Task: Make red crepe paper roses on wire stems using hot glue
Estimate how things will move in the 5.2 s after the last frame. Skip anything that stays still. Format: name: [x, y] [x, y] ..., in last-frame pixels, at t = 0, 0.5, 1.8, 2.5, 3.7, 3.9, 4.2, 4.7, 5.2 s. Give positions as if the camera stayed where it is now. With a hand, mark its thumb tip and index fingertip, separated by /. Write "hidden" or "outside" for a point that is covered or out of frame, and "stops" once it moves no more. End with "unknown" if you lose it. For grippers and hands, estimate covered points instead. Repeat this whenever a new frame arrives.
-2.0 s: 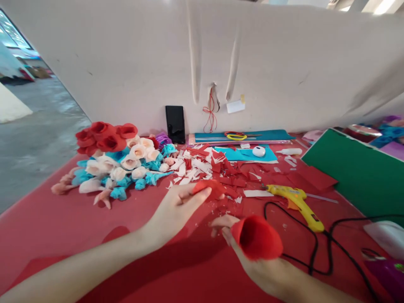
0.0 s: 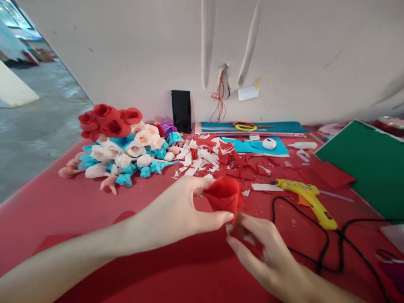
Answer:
red crepe paper rose on wire stem: [225, 196] [226, 200] [230, 226] [228, 241] [219, 240] [218, 238] [215, 227] [216, 201] [242, 185]
yellow hot glue gun: [306, 194] [306, 194] [306, 194] [306, 194] [306, 194] [304, 193] [313, 183] [295, 186] [305, 188]
left hand: [231, 213]/[233, 211] [237, 217]/[240, 212] [224, 235]/[251, 204] [232, 248]/[242, 238] [215, 241]/[225, 238] [213, 239]/[225, 236] [213, 228]/[220, 222] [216, 203]/[221, 196] [246, 186]/[248, 183]
right hand: [231, 237]/[230, 237] [233, 226]/[235, 236] [255, 242]/[258, 247] [247, 244]/[241, 247] [308, 193]/[312, 186] [307, 197]/[309, 191] [317, 199]/[325, 186] [298, 199]/[305, 198] [302, 199]/[305, 199]

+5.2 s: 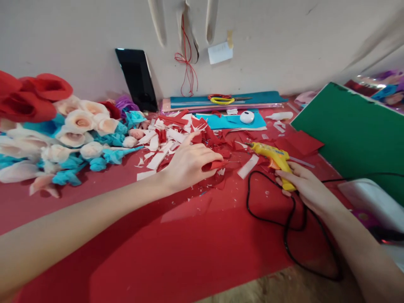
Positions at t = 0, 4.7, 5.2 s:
red crepe paper rose on wire stem: [213, 165] [184, 210] [183, 212]
left hand: [218, 165]/[221, 161] [185, 209]/[191, 200] [188, 212]/[192, 203]

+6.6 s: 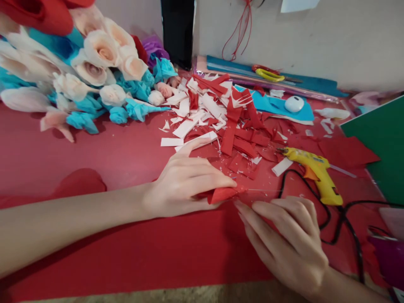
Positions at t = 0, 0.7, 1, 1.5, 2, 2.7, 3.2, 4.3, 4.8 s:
red crepe paper rose on wire stem: [224, 194] [223, 200] [222, 201] [225, 204] [225, 202] [226, 198] [220, 187] [243, 184] [248, 183]
left hand: [228, 198]/[235, 187] [226, 200]/[237, 191] [225, 200]/[236, 191] [227, 199]/[237, 195] [228, 198]/[236, 199] [226, 201]/[238, 203] [227, 200]/[251, 169] [247, 201]/[255, 185] [243, 186]/[248, 178]
right hand: [250, 206]/[240, 207] [253, 207]/[241, 206] [255, 211]/[247, 210] [238, 205]/[239, 189] [237, 206]/[236, 193] [238, 203]/[237, 192] [239, 201]/[236, 189] [246, 216]/[244, 207] [250, 213]/[248, 200]

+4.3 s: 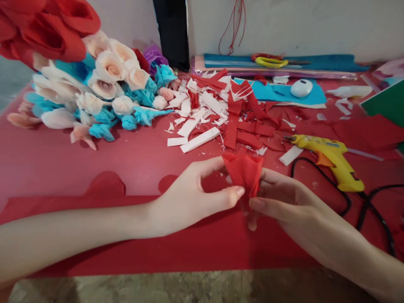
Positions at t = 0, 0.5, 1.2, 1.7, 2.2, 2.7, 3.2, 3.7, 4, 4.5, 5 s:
red crepe paper rose on wire stem: [244, 173] [249, 171] [265, 169] [274, 177] [281, 184] [286, 190] [275, 179] [275, 177] [289, 169] [288, 167] [285, 167]
left hand: [247, 188]/[255, 172] [241, 174]/[248, 166] [257, 196]/[251, 198] [262, 203]/[241, 209] [265, 200]/[245, 208] [264, 196]/[247, 210] [255, 206]/[230, 204] [256, 203]/[269, 196] [256, 193]/[262, 197] [246, 194]/[261, 198] [234, 201]/[241, 203]
right hand: [249, 203]/[246, 195] [253, 199]/[250, 188] [252, 203]/[246, 181] [254, 220]/[258, 186] [257, 229]/[262, 179] [254, 236]/[262, 178] [257, 222]/[259, 177] [258, 220]/[253, 187] [278, 207]/[272, 188] [276, 202]/[270, 185] [279, 204]/[276, 191]

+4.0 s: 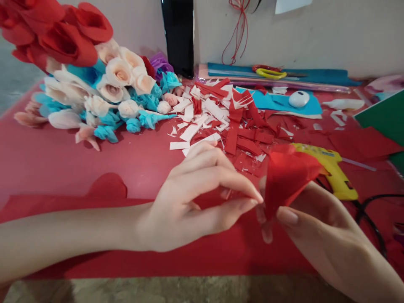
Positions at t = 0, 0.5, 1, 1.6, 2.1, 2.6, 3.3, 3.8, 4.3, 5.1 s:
red crepe paper rose on wire stem: [287, 177] [286, 175] [284, 175] [283, 175] [283, 173] [284, 172] [282, 169] [282, 169] [278, 168] [265, 172]
left hand: [257, 199]/[262, 202] [247, 199]/[261, 204] [235, 205]/[242, 207] [244, 206]/[238, 198] [259, 206]/[255, 203] [249, 196]/[262, 192] [248, 188]/[261, 180] [234, 191]/[267, 179] [242, 175]/[252, 171] [247, 183]/[250, 186]
right hand: [276, 213]/[271, 194] [274, 208]/[269, 191] [277, 210]/[275, 197] [276, 207]/[271, 194] [277, 206]/[274, 198] [278, 200]/[275, 187] [278, 198]/[273, 187] [277, 198]/[275, 185] [274, 195]/[270, 188] [253, 208]/[259, 183]

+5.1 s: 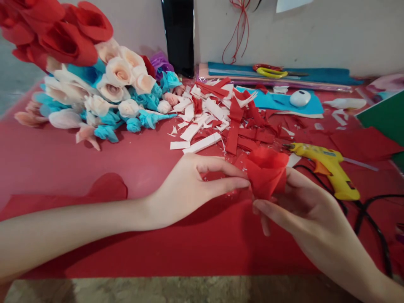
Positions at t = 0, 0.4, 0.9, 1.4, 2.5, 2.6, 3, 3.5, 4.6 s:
red crepe paper rose on wire stem: [266, 172] [276, 162] [272, 158] [253, 172] [245, 182] [243, 182] [242, 176] [252, 169] [282, 183]
left hand: [248, 183]/[251, 186] [240, 179]/[244, 192] [235, 170]/[239, 145] [254, 205]/[263, 181] [258, 214]/[260, 180] [256, 213]/[257, 178] [254, 203]/[257, 178] [251, 194]/[253, 123] [244, 196]/[245, 196]
right hand: [254, 208]/[260, 183] [265, 194]/[263, 177] [271, 187]/[266, 180] [259, 204]/[256, 186] [264, 201]/[254, 198] [263, 202]/[254, 203] [267, 199]/[256, 187] [266, 197]/[261, 201] [255, 214]/[253, 206]

